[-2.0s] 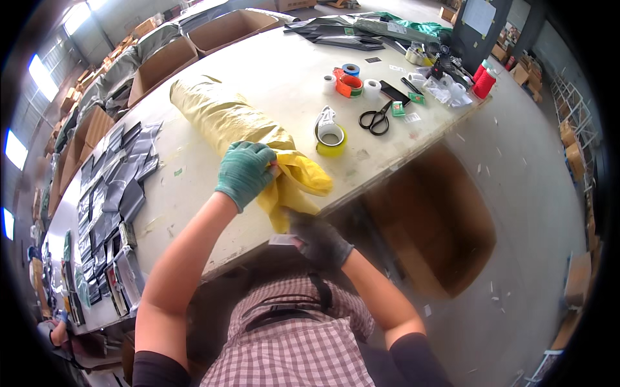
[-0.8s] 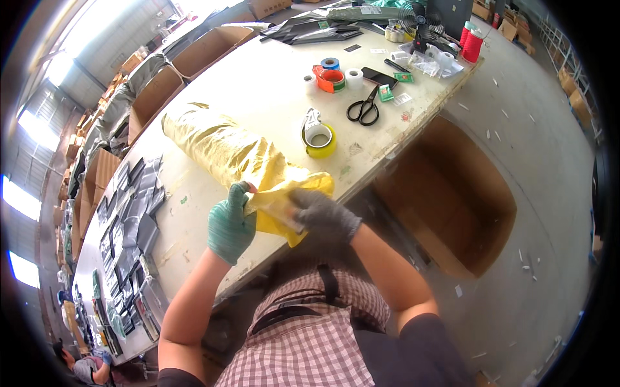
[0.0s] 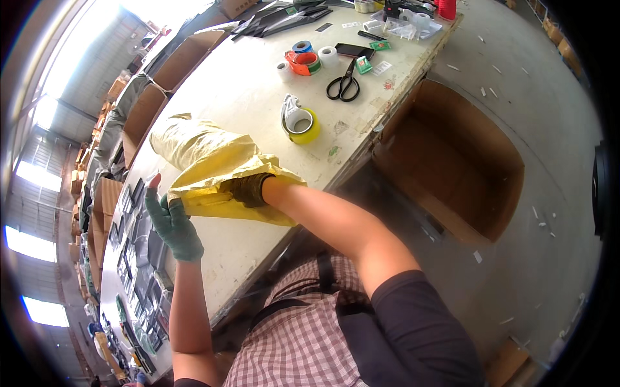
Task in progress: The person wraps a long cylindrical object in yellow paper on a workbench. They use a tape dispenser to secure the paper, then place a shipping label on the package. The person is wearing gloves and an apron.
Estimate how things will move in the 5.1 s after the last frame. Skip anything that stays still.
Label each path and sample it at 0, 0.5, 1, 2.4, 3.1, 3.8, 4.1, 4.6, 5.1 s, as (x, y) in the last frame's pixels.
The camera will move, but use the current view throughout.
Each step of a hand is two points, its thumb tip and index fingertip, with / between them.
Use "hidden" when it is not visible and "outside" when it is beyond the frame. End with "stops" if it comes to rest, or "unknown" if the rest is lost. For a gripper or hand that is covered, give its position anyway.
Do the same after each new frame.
long yellow woven-bag package: (218, 163) (235, 163) (251, 161) (247, 163) (233, 167) (218, 204) (227, 209) (228, 206) (223, 210)
left hand: (178, 198)/(158, 176) (259, 220)/(272, 212) (274, 207)/(277, 193) (276, 221)/(277, 220) (216, 208)/(227, 211) (241, 279)/(251, 267) (247, 297)/(257, 287) (218, 215)/(210, 188) (272, 230)/(268, 202)
right hand: (218, 193)/(213, 174) (280, 193)/(272, 171) (303, 200)/(294, 195) (255, 170)/(261, 156) (294, 210)/(292, 200) (312, 241)/(309, 238) (309, 274)/(305, 278) (284, 262)/(280, 273) (306, 264)/(300, 272)

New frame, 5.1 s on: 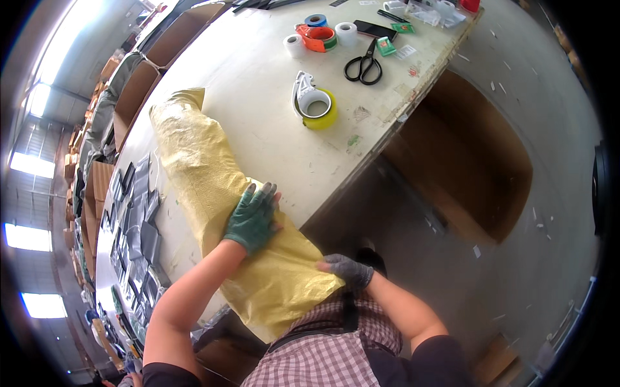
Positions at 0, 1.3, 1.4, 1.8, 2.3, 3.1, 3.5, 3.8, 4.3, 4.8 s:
long yellow woven-bag package: (225, 203) (235, 207) (235, 208) (233, 202) (227, 194) (192, 182) (174, 182) (182, 171) (184, 160) (180, 158)
left hand: (280, 226)/(277, 194) (285, 250)/(287, 225) (284, 248)/(284, 223) (265, 229)/(275, 213) (260, 223)/(264, 203) (277, 295)/(227, 284) (216, 260)/(211, 256) (184, 251)/(185, 244) (159, 229)/(172, 222) (158, 222)/(170, 217)
right hand: (318, 264)/(310, 272) (313, 280)/(299, 281) (311, 283)/(300, 280) (318, 297)/(312, 283) (333, 269)/(320, 269) (256, 152)/(236, 165) (265, 163)/(264, 135) (258, 188)/(258, 158) (279, 144)/(271, 150) (260, 179)/(244, 165)

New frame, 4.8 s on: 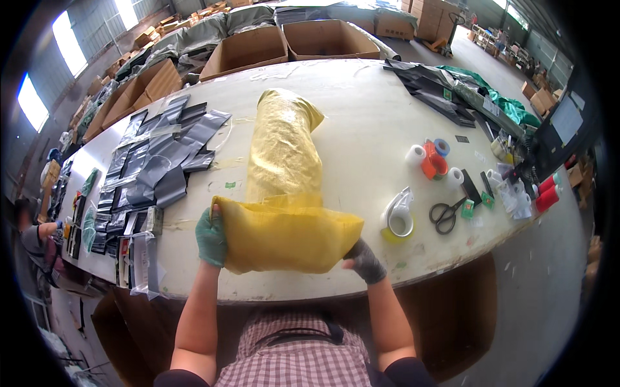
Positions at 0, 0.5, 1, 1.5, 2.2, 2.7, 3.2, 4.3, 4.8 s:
long yellow woven-bag package: (285, 180) (279, 178) (279, 166) (277, 170) (280, 165) (277, 165) (284, 168) (280, 177) (274, 242)
left hand: (216, 207)/(228, 210) (204, 216)/(216, 215) (205, 206)/(220, 207) (198, 216)/(211, 216) (209, 208)/(220, 211) (200, 219)/(212, 221) (223, 201)/(225, 215) (259, 211)/(252, 202) (240, 298)/(245, 281)
right hand: (342, 260)/(329, 232) (336, 257)/(341, 253) (326, 250)/(321, 243) (333, 251)/(334, 244) (323, 230)/(313, 228) (324, 245)/(325, 239) (342, 215)/(329, 224) (300, 223)/(314, 208) (285, 309)/(307, 288)

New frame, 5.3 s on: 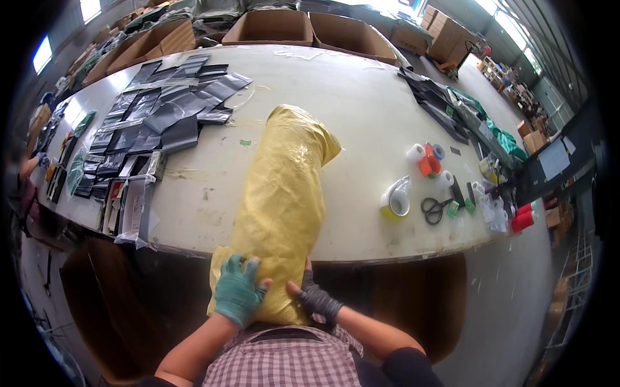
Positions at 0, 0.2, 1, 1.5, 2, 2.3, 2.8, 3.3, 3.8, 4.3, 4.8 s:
long yellow woven-bag package: (279, 213) (271, 213) (272, 210) (264, 213) (264, 213) (270, 212) (246, 203) (182, 195) (190, 195) (232, 206) (294, 208)
white tape dispenser with yellowish tape: (396, 199) (387, 192) (286, 282) (279, 286) (334, 272) (332, 274) (278, 266) (208, 254) (254, 250) (337, 227) (354, 252)
left hand: (266, 283)/(255, 262) (277, 290)/(251, 266) (249, 272)/(241, 259) (240, 273)/(250, 271) (204, 243)/(204, 250) (243, 255)/(248, 256) (210, 270)/(208, 250) (184, 279)/(148, 254) (178, 268)/(154, 240) (165, 244)/(169, 238) (270, 267)/(288, 271)
right hand: (290, 282)/(304, 259) (361, 201)/(381, 199) (311, 306)/(300, 292) (308, 313)/(288, 292) (351, 279)/(350, 278) (338, 281)/(340, 280) (278, 269)/(299, 268) (219, 254)/(224, 255) (247, 248)/(260, 244) (345, 232)/(339, 223) (345, 268)/(353, 257)

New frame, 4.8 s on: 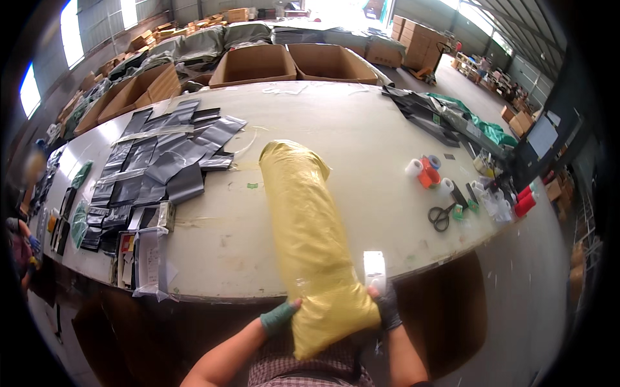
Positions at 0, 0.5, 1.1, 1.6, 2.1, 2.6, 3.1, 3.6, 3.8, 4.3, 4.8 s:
long yellow woven-bag package: (312, 242) (354, 260) (353, 254) (358, 262) stops
white tape dispenser with yellowish tape: (375, 273) (433, 276) (444, 278) (309, 327) (297, 328) (312, 335) (322, 343) (331, 350) (425, 299) (387, 343) (336, 385)
left hand: (301, 301)/(316, 302) (374, 333)/(380, 327) (362, 279)/(366, 295) (339, 285)/(334, 293) (342, 307)/(336, 312) (418, 284)/(421, 277) (396, 291)/(397, 285) (399, 265)/(391, 265) (398, 271)/(390, 269) (399, 262)/(391, 263) (401, 256)/(394, 253)
right hand: (370, 289)/(375, 278) (429, 295)/(435, 285) (420, 306)/(443, 286) (281, 355)/(300, 349) (260, 343)/(296, 339) (284, 339)/(285, 337) (388, 321)/(368, 309) (408, 361)/(385, 336) (449, 332)/(427, 309) (454, 324)/(437, 300) outside/(338, 382)

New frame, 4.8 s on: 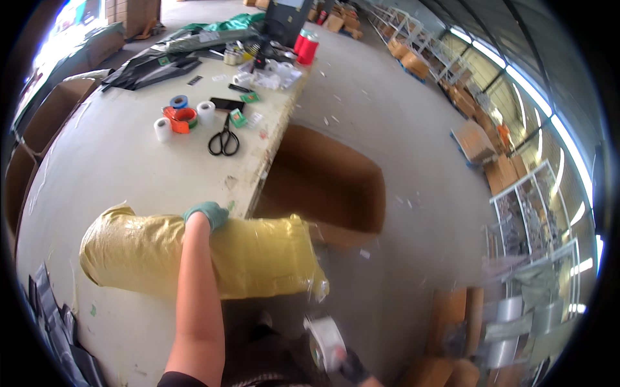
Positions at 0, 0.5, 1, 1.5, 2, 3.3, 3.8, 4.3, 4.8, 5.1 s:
long yellow woven-bag package: (201, 256) (195, 253) (199, 261) (190, 274) (190, 253) (225, 266) (229, 254) stops
white tape dispenser with yellowish tape: (325, 342) (291, 311) hidden hidden hidden (291, 207) (279, 321) (280, 374) (287, 378) (253, 369)
left hand: (223, 212)/(217, 214) (223, 212)/(214, 211) (306, 251)/(318, 237) (114, 219)/(109, 226) (179, 363)/(189, 356) (295, 300)/(304, 289) (217, 291)/(260, 298) (262, 330)/(262, 343) (283, 312)/(285, 312) (281, 177)/(267, 177)
right hand: (337, 342)/(323, 336) (292, 301)/(282, 303) (274, 282)/(264, 285) (273, 258)/(264, 263) (220, 142)/(206, 145) (299, 226)/(295, 224) (317, 357)/(294, 321) outside/(286, 379) outside outside

